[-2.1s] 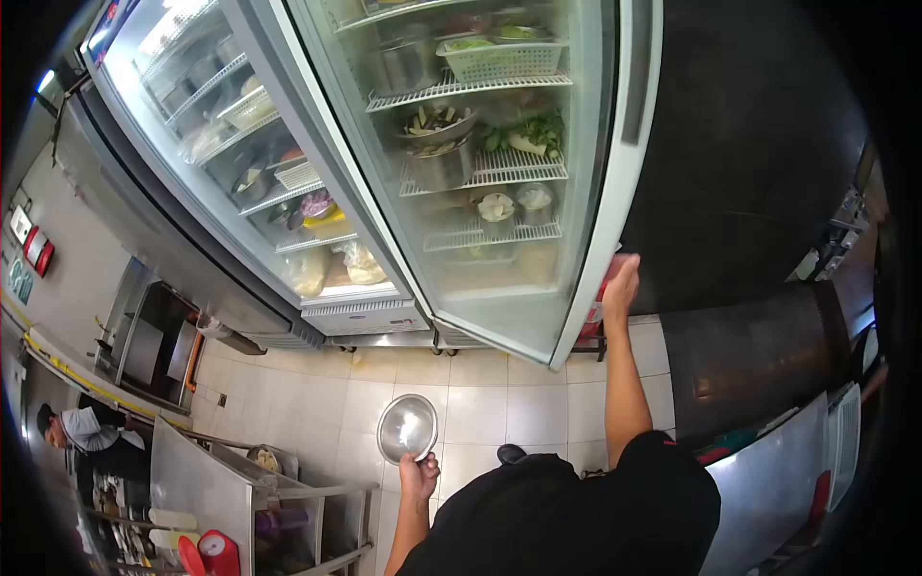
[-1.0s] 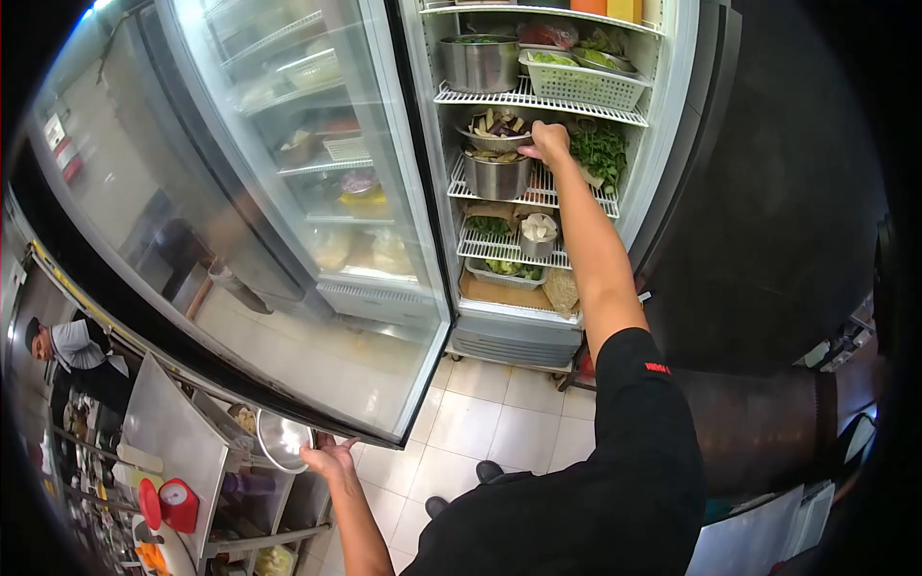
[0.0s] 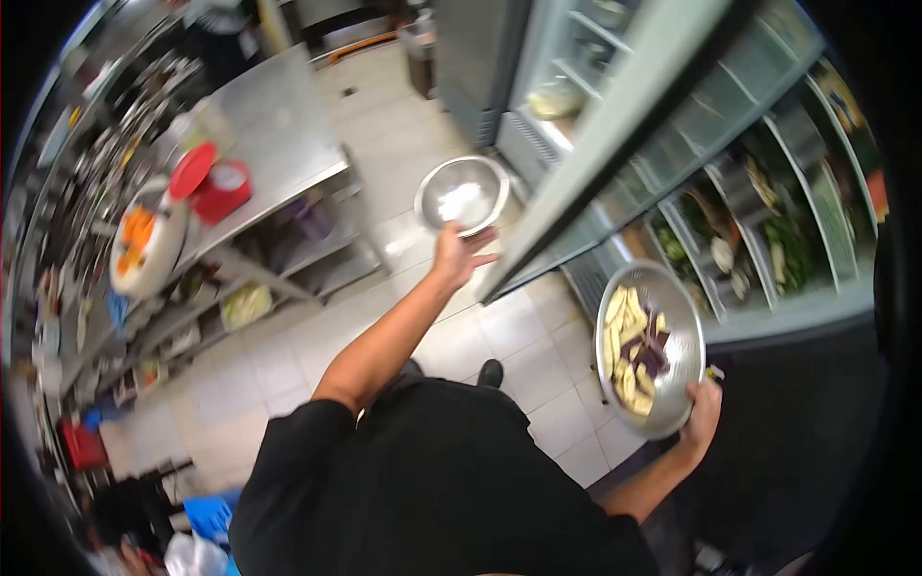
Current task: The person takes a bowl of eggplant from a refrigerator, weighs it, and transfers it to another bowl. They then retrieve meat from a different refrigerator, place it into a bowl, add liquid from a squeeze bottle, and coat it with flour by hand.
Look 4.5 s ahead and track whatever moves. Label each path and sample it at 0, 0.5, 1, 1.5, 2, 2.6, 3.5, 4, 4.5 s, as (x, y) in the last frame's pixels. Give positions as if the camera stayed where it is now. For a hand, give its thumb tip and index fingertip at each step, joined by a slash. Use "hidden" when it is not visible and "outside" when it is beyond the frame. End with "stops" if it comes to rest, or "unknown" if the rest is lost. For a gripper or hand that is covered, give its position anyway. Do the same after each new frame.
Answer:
large perforated steel colander: (651, 350) (422, 274) (323, 131) (295, 135) (292, 127) stops
small steel mixing bowl: (462, 197) (290, 208) (186, 237) (182, 175) (185, 174) (177, 171) (185, 173) stops
small steel mixing bowl: hidden hidden hidden hidden hidden hidden (262, 197) (272, 181) (273, 182)
cut eggplant pieces: (635, 348) (397, 279) (311, 134) (285, 130) (274, 137) (275, 142) (251, 97) (172, 172) (187, 167)
left hand: (463, 225)/(484, 224) (264, 238)/(286, 236) (171, 260)/(188, 256) (169, 191)/(180, 195) (171, 184)/(178, 193) (158, 183)/(159, 188) (232, 212)/(238, 221) (246, 188)/(252, 198) (229, 179)/(227, 183)
right hand: (693, 386)/(684, 375) (478, 300)/(470, 308) (348, 134)/(347, 142) (319, 117)/(332, 117) (290, 151)/(261, 128) (287, 148)/(265, 139) (251, 103)/(243, 96) (175, 176)/(160, 169) (213, 109)/(213, 106)

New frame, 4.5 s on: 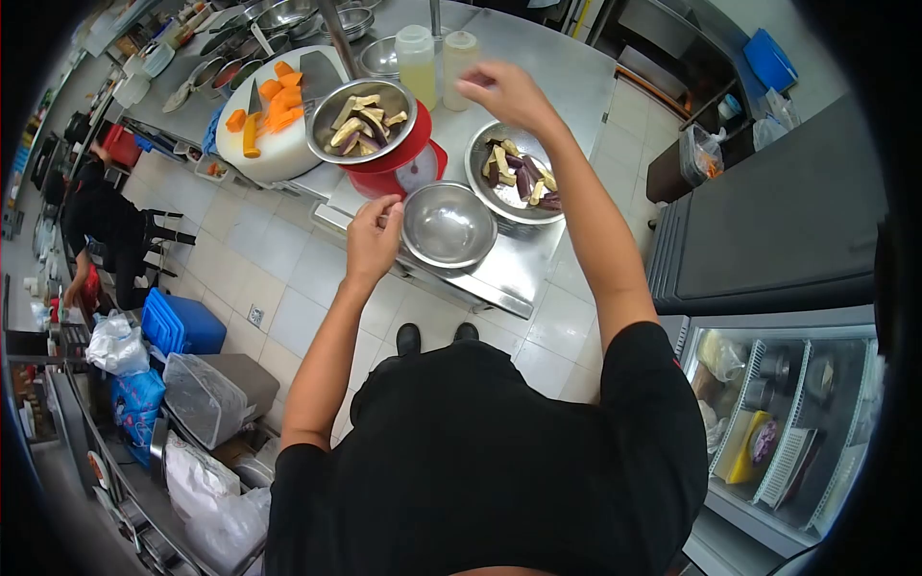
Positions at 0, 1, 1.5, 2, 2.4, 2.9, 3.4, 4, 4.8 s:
left hand: (400, 207)/(396, 199) (422, 196)/(416, 181) (334, 142)/(330, 153) (333, 154)/(330, 161) (328, 157)/(324, 165) (322, 167)/(321, 173) (326, 171)/(324, 177) (322, 163)/(324, 171) (321, 189)/(325, 196)
right hand: (459, 90)/(462, 77) (513, 165)/(513, 143) (350, 110)/(339, 79) (392, 103)/(377, 93) (527, 178)/(527, 153) (535, 174)/(525, 165) (510, 193)/(502, 168) (412, 101)/(407, 88) (408, 62)/(401, 65)

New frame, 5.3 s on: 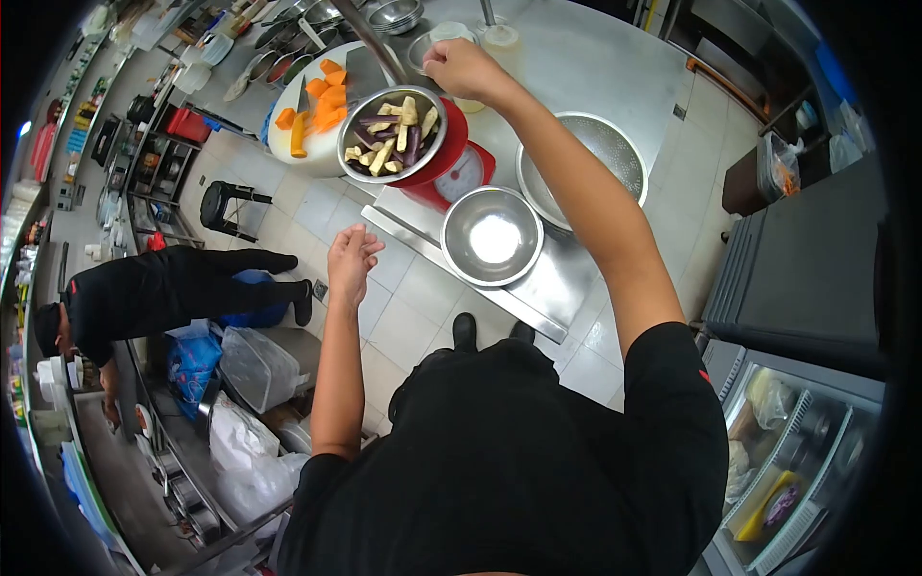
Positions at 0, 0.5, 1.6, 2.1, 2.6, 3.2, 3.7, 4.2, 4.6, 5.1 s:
small steel mixing bowl: (392, 134) (392, 135) (604, 83) stops
cut eggplant pieces: (392, 137) (391, 139) (604, 83) stops
left hand: (361, 225)/(365, 228) (375, 248)/(377, 252) (449, 237)/(441, 238) (455, 235)/(443, 232) (460, 234)/(454, 235) (428, 227)/(438, 233) unknown
right hand: (429, 68)/(430, 70) (421, 98)/(439, 105) (640, 121)/(647, 115) (612, 239)/(617, 223) unknown

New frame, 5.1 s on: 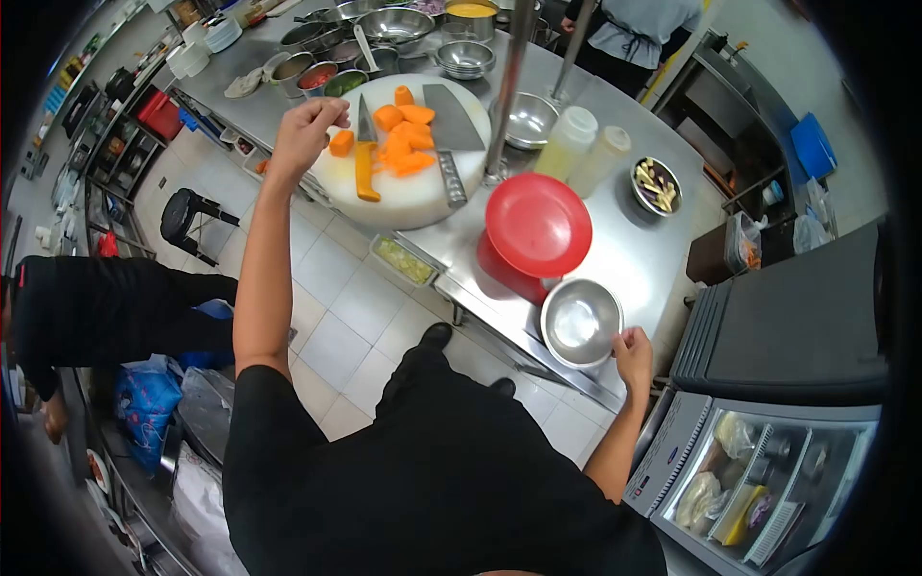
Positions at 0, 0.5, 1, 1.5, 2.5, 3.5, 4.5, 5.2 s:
small steel mixing bowl: (582, 323) (593, 320) (595, 376) (649, 379) (676, 478) hidden hidden hidden
small steel mixing bowl: (464, 58) (464, 58) (466, 62) (408, 27) (673, 440) (719, 314) (762, 285) hidden
solid grey refrigerator door: (792, 317) (792, 317) (792, 317) (792, 317) (792, 317) (838, 325) (834, 309) (785, 170)
left hand: (338, 102)/(347, 107) (440, 60)/(437, 57) (434, 63)/(429, 59) (388, 37)/(385, 30) (689, 421)/(669, 417) (712, 315)/(707, 314) (759, 282)/(755, 283) (766, 234)/(766, 238)
right hand: (617, 336)/(621, 343) (615, 364)/(615, 380) (596, 420)/(589, 432) (635, 419)/(628, 419) (677, 476)/(671, 481) (806, 373)/(805, 387) (808, 366)/(805, 384) (779, 331)/(776, 333)

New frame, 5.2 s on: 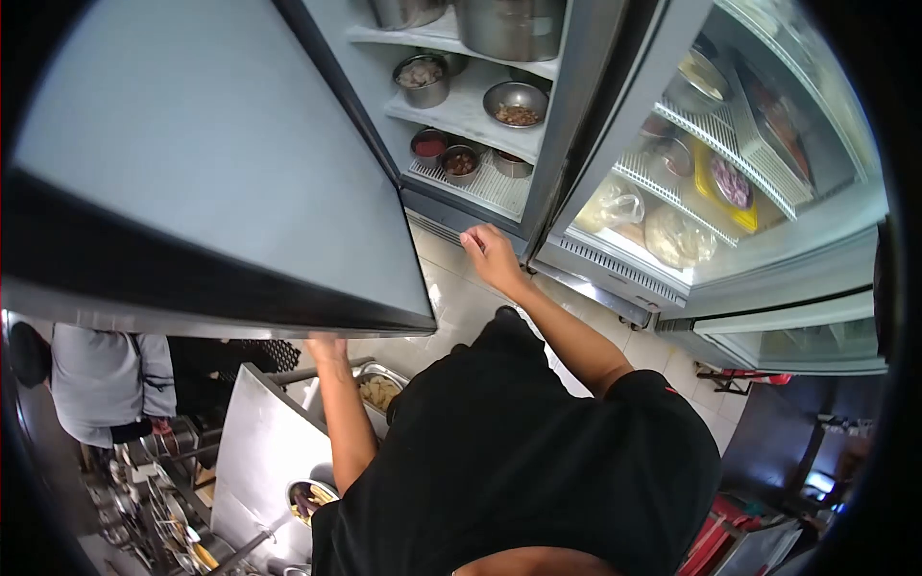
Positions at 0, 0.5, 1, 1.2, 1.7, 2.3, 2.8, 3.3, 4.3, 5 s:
small steel mixing bowl: hidden hidden hidden hidden hidden hidden hidden (366, 320) (356, 421) (357, 299)
small steel mixing bowl: hidden hidden (200, 390) (225, 437) (374, 287) (385, 203) (365, 230) (371, 388) (380, 534) (380, 534)
solid grey refrigerator door: (202, 180) (243, 235) stops
small portion of red meat: (428, 145) (428, 145) (421, 147) (428, 152) (435, 145) (387, 200) (371, 235) (378, 388) (387, 526) (387, 526)
left hand: (301, 302)/(308, 288) (221, 321)/(224, 313) (214, 381)/(214, 382) (250, 444)/(254, 442) (370, 311)/(374, 309) (378, 223)/(387, 224) (350, 252)/(363, 257) (367, 413)/(364, 404) (381, 545)/(381, 556) (336, 330)/(340, 317)
right hand: (466, 237)/(470, 238) (430, 163)/(436, 162) (416, 144)/(422, 140) (430, 146)/(434, 145) (435, 137)/(439, 125) (390, 207)/(384, 202) (373, 189)/(382, 202) (358, 306)/(359, 306) (338, 399)/(336, 394) (353, 187)/(359, 181)

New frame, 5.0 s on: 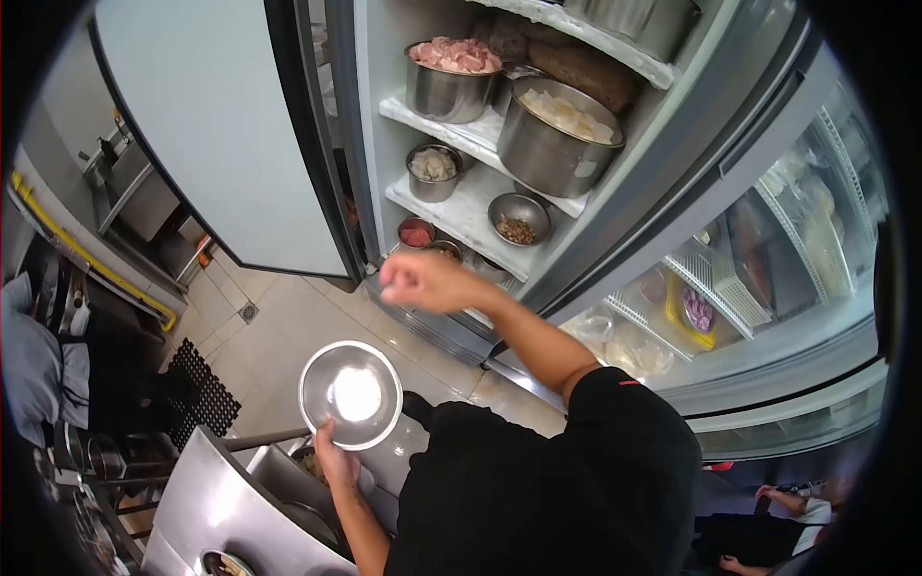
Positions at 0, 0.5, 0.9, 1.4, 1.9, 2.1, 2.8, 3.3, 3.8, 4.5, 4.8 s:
small steel mixing bowl: (350, 395) (341, 374) (340, 391) (340, 376) (323, 392) (325, 400) (348, 473) outside outside stops
solid grey refrigerator door: (216, 137) (216, 137) (216, 137) (216, 137) (216, 137) (216, 137) (220, 189) (204, 213) (197, 380) (380, 399) (428, 245)
left hand: (326, 424)/(328, 408) (322, 396)/(329, 390) (318, 407)/(331, 402) (316, 391)/(329, 389) (307, 413)/(318, 408) (312, 430)/(309, 421) (369, 494)/(360, 499) outside outside outside outside
right hand: (388, 298)/(390, 289) (401, 313)/(391, 294) (406, 305)/(404, 298) (505, 10)/outside (287, 279)/(285, 274) (220, 271)/(211, 272) (168, 190)/(169, 184) (154, 223)/(153, 216) (238, 394)/(219, 382) (405, 430)/(395, 422) (471, 396)/(461, 392)

